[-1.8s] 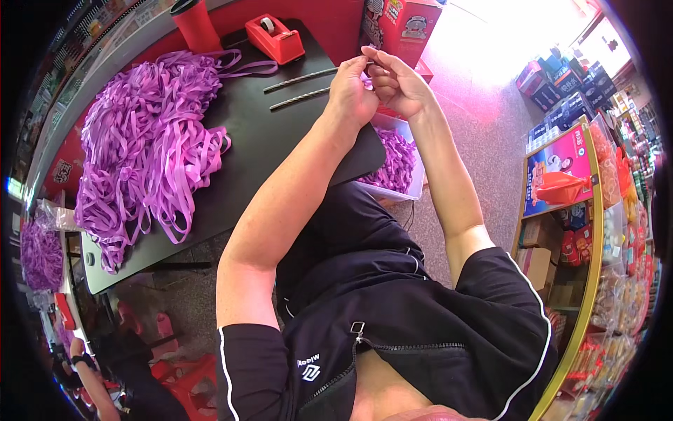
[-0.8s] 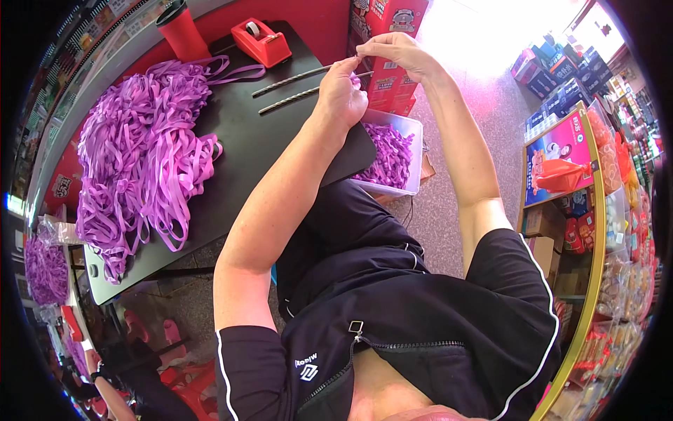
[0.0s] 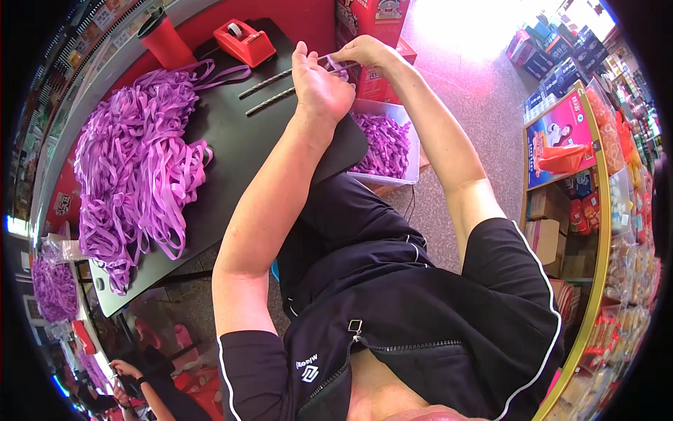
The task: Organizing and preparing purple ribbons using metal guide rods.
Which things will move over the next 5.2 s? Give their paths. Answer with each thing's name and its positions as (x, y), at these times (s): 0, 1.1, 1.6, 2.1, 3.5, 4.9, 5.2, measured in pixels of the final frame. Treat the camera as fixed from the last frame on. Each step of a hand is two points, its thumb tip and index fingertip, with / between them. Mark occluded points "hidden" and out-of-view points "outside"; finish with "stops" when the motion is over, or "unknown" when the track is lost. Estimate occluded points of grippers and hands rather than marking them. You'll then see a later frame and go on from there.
left hand: (299, 44)/(320, 50) (301, 43)/(325, 46) (297, 44)/(315, 52) (295, 46)/(315, 55) (299, 44)/(324, 56) (294, 45)/(328, 62) (294, 45)/(332, 47)
right hand: (331, 58)/(336, 61) (330, 62)/(343, 64) (356, 44)/(350, 54) (326, 71)/(313, 71) (348, 53)/(341, 70) (340, 59)/(349, 61) (331, 68)/(342, 68)

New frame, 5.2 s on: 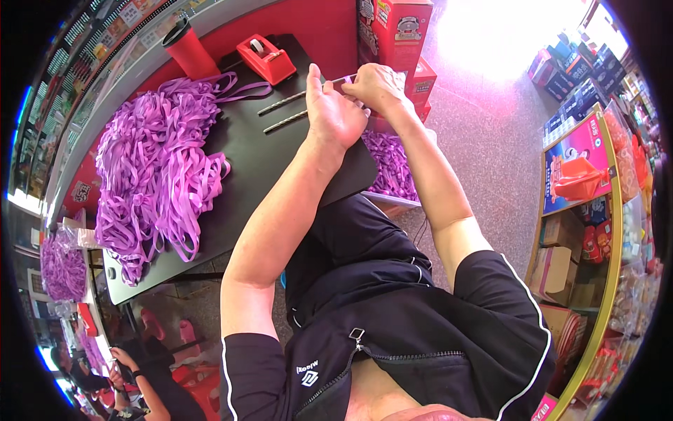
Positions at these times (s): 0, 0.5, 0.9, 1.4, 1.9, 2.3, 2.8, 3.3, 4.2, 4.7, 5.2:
purple ribbon: (348, 81) (348, 89) (352, 90) (354, 101) hidden hidden hidden hidden hidden hidden hidden
purple ribbon: hidden hidden hidden hidden hidden hidden hidden (192, 138) (248, 29) (252, 28) (394, 39)
left hand: (310, 68)/(349, 70) (307, 67)/(332, 83) (323, 62)/(340, 77) unknown
right hand: (348, 91)/(359, 89) (348, 82)/(358, 86) (352, 81)/(354, 92) (351, 83)/(343, 86) (397, 144)/(398, 142) (433, 100)/(430, 97) (190, 123)/(186, 120) (191, 137)/(195, 130) outside (261, 11)/(256, 22) (411, 46)/(403, 43)

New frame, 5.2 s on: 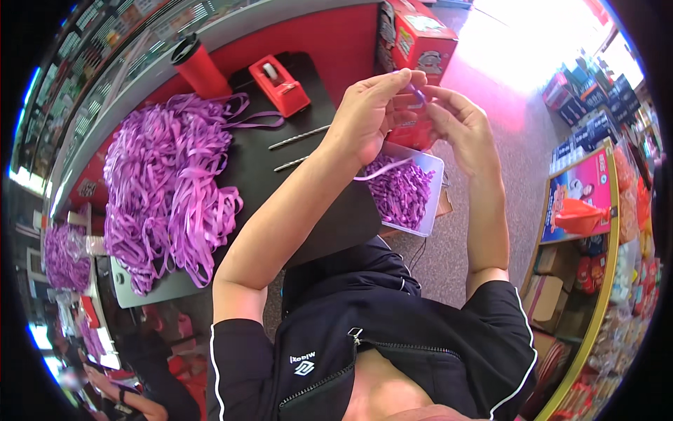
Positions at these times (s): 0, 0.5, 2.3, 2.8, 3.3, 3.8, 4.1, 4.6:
purple ribbon: (416, 95) (402, 93) (363, 134) (367, 140) (367, 153) (364, 160) (368, 165) (372, 169)
left hand: (403, 69)/(419, 76) (382, 77)/(383, 78) (361, 114)/(358, 104) (362, 115)/(360, 106) (359, 114)/(356, 106) (356, 113)/(355, 107) stops
right hand: (433, 104)/(425, 95) (411, 109)/(408, 109) (377, 126)/(369, 120) (371, 160)/(371, 157) (373, 187)/(374, 183) (375, 208)/(375, 203) (378, 215)/(378, 210) (382, 231)/(384, 225)

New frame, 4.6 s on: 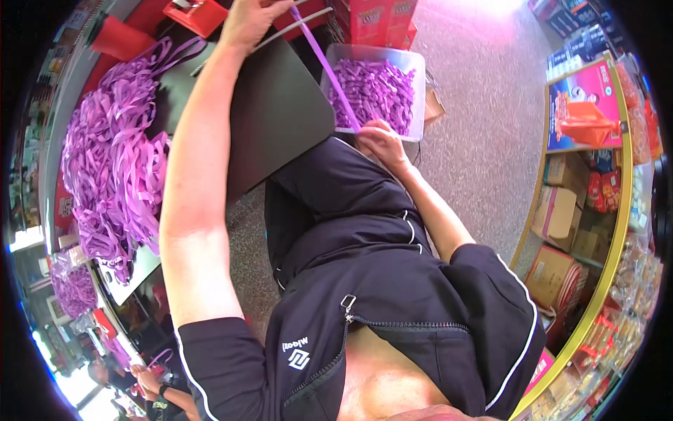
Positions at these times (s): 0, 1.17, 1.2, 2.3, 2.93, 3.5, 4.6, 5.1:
purple ribbon: (326, 67) outside outside outside (301, 6) (318, 43) outside (304, 16)
left hand: (284, 4)/outside (297, 6)/(297, 1) (299, 4)/outside (283, 18)/outside (285, 20)/(282, 0) (285, 19)/(293, 8) (288, 18)/(291, 3) (284, 18)/outside

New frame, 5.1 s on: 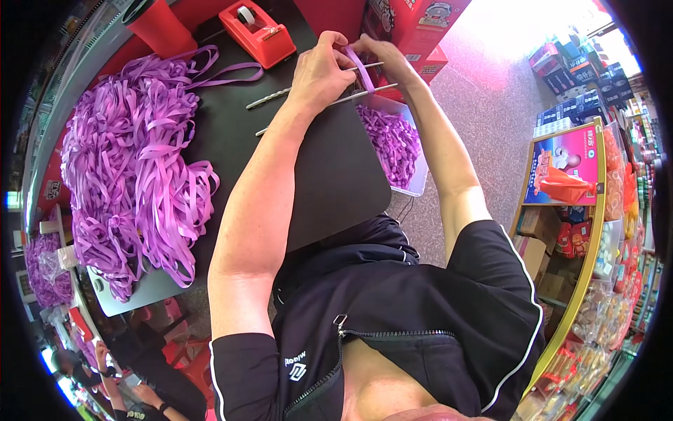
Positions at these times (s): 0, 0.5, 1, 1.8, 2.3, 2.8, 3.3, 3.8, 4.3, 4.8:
purple ribbon: (361, 72) (366, 85) (368, 81) (366, 82) hidden hidden hidden hidden hidden (367, 81)
small piece of clear tape: hidden hidden hidden hidden (271, 8) (280, 10) (282, 24) (283, 19) (280, 20) (345, 17)
left hand: (348, 73)/(343, 44) (348, 73)/(358, 50) (350, 57)/(349, 43) (322, 54)/(351, 56) (338, 54)/(378, 34) (328, 53)/(367, 48) (329, 52)/(372, 34) (328, 52)/(375, 35) (318, 52)/(374, 32) (337, 52)/(364, 39)
right hand: (363, 37)/(347, 51) (393, 92)/(369, 100) (392, 76)/(373, 93) (410, 56)/(393, 51) (266, 6)/(275, 14) (282, 4)/(292, 10) (287, 24)/(297, 30) (288, 21)/(298, 30) (283, 25)/(294, 29) (356, 20)/(349, 29)

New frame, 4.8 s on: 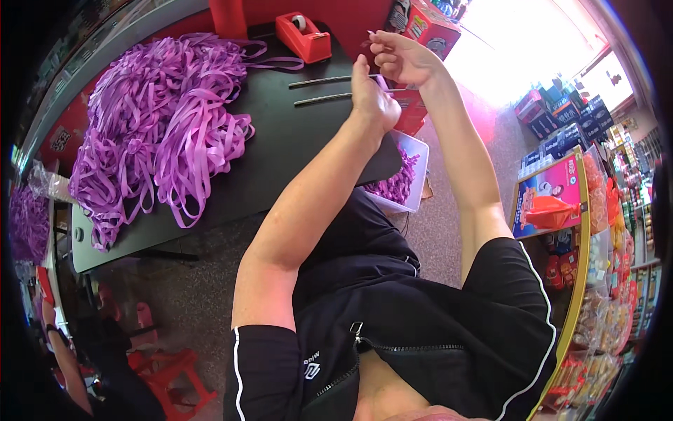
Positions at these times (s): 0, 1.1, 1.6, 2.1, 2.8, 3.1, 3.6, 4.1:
small piece of clear tape: (371, 33) (388, 71) (394, 68) (389, 75) hidden hidden hidden hidden
left hand: (363, 56)/(381, 53) (380, 68)/(384, 67) (385, 67)/(386, 66) (373, 62)/(380, 64) (359, 58)/(370, 65) unknown
right hand: (379, 35)/(373, 41) (400, 86)/(394, 76) (406, 63)/(395, 63) (397, 71)/(391, 74) (376, 77)/(378, 83) (373, 80)/(375, 84) (390, 67)/(390, 71) (362, 85)/(347, 81)

